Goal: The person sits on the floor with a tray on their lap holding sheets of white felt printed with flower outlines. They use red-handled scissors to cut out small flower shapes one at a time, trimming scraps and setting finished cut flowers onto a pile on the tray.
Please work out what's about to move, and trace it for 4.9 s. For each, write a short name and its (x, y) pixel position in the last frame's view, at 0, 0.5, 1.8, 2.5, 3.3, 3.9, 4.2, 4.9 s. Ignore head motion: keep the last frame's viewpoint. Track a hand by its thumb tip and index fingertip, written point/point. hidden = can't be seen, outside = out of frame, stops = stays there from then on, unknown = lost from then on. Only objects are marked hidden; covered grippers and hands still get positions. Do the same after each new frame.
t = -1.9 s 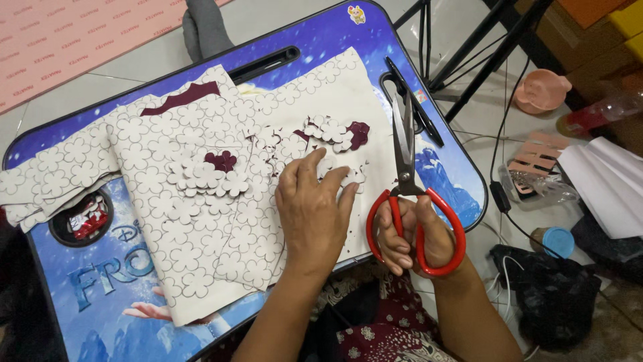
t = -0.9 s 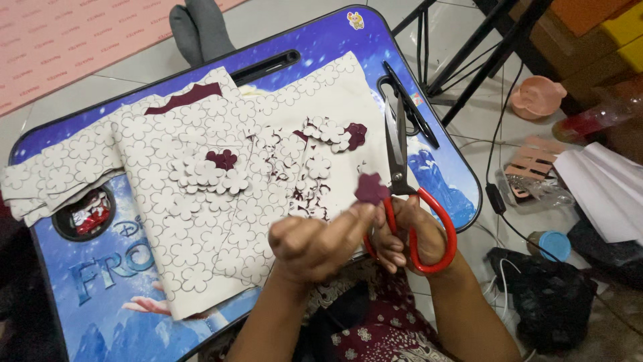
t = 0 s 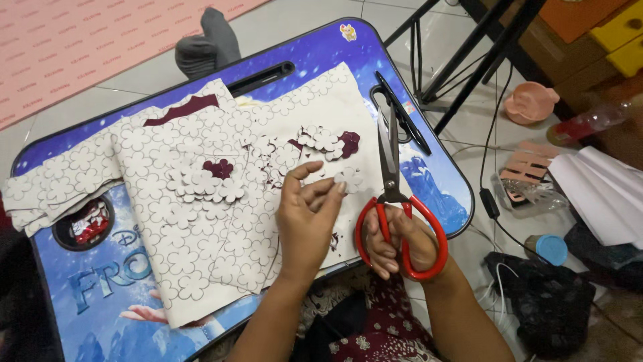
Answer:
red-handled scissors: (392, 192) (392, 193) (392, 193) (394, 192) (392, 199) (395, 209) (398, 208) (371, 241)
left hand: (341, 188)/(320, 166) (337, 187)/(315, 151) (351, 155)/(347, 150) (328, 168)/(332, 155) (357, 172)/(352, 168) (347, 163)/(343, 147) (354, 178)/(339, 147) (354, 164)/(353, 144)
right hand: (405, 211)/(375, 232) (405, 214)/(375, 233) (401, 209)/(373, 232) (404, 213)/(377, 232) (400, 219)/(378, 239) (437, 240)/(375, 242) (435, 233)/(376, 240) (368, 292)/(357, 257)

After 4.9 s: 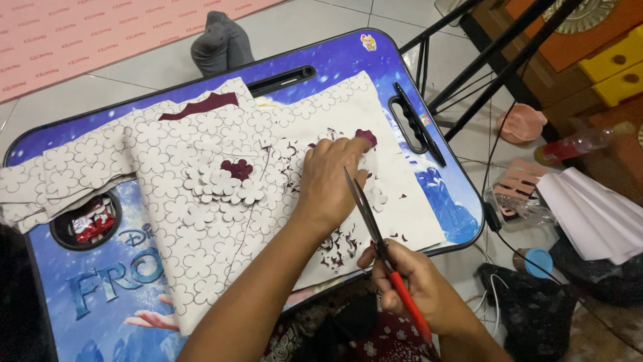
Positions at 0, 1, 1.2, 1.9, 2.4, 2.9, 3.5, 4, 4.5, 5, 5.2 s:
red-handled scissors: (382, 249) (386, 230) (386, 237) (382, 256) (380, 255) (378, 259) (384, 253) (381, 259) stops
white felt flower: hidden (344, 186) (342, 202) (355, 228) (350, 230) (342, 234) (336, 219) (346, 226) (345, 226) (339, 221) (349, 226)
left hand: (365, 171)/(365, 152) (336, 191)/(340, 164) (338, 212)/(336, 183) (349, 241)/(345, 212) (345, 239)/(333, 199) (336, 239)/(312, 185) (334, 225)/(332, 204) (351, 238)/(343, 212) (349, 238)/(342, 213) (344, 232)/(336, 191) (351, 240)/(332, 189)
right hand: (383, 300)/(364, 264) (406, 275)/(359, 242) (405, 284)/(357, 249) (400, 314)/(359, 270) (400, 306)/(369, 282) (399, 311)/(382, 292) (402, 299)/(373, 278) (401, 313)/(370, 282) (394, 308)/(383, 291) (404, 311)/(374, 278) (407, 319)/(370, 277)

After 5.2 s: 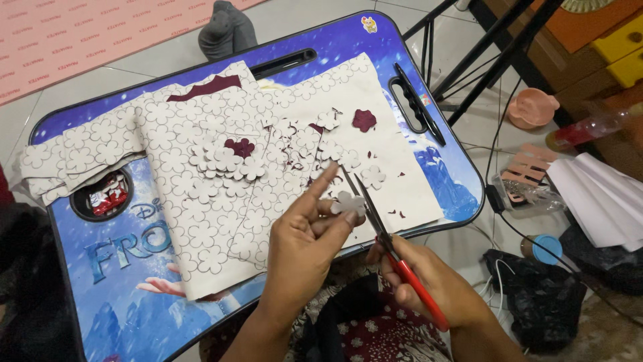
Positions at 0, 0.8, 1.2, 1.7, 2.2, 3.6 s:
white felt flower: (349, 204) (354, 207) (352, 207) (347, 210) (346, 208) (361, 211)
left hand: (350, 216)/(332, 168) (355, 223)/(329, 174) (352, 221)/(327, 173) (346, 220)/(323, 174) (344, 216)/(323, 170) (364, 224)/(349, 225)
right hand: (403, 291)/(371, 256) (406, 296)/(370, 250) (404, 289)/(380, 267) (406, 293)/(391, 275) (403, 294)/(384, 269) (393, 290)/(377, 268)

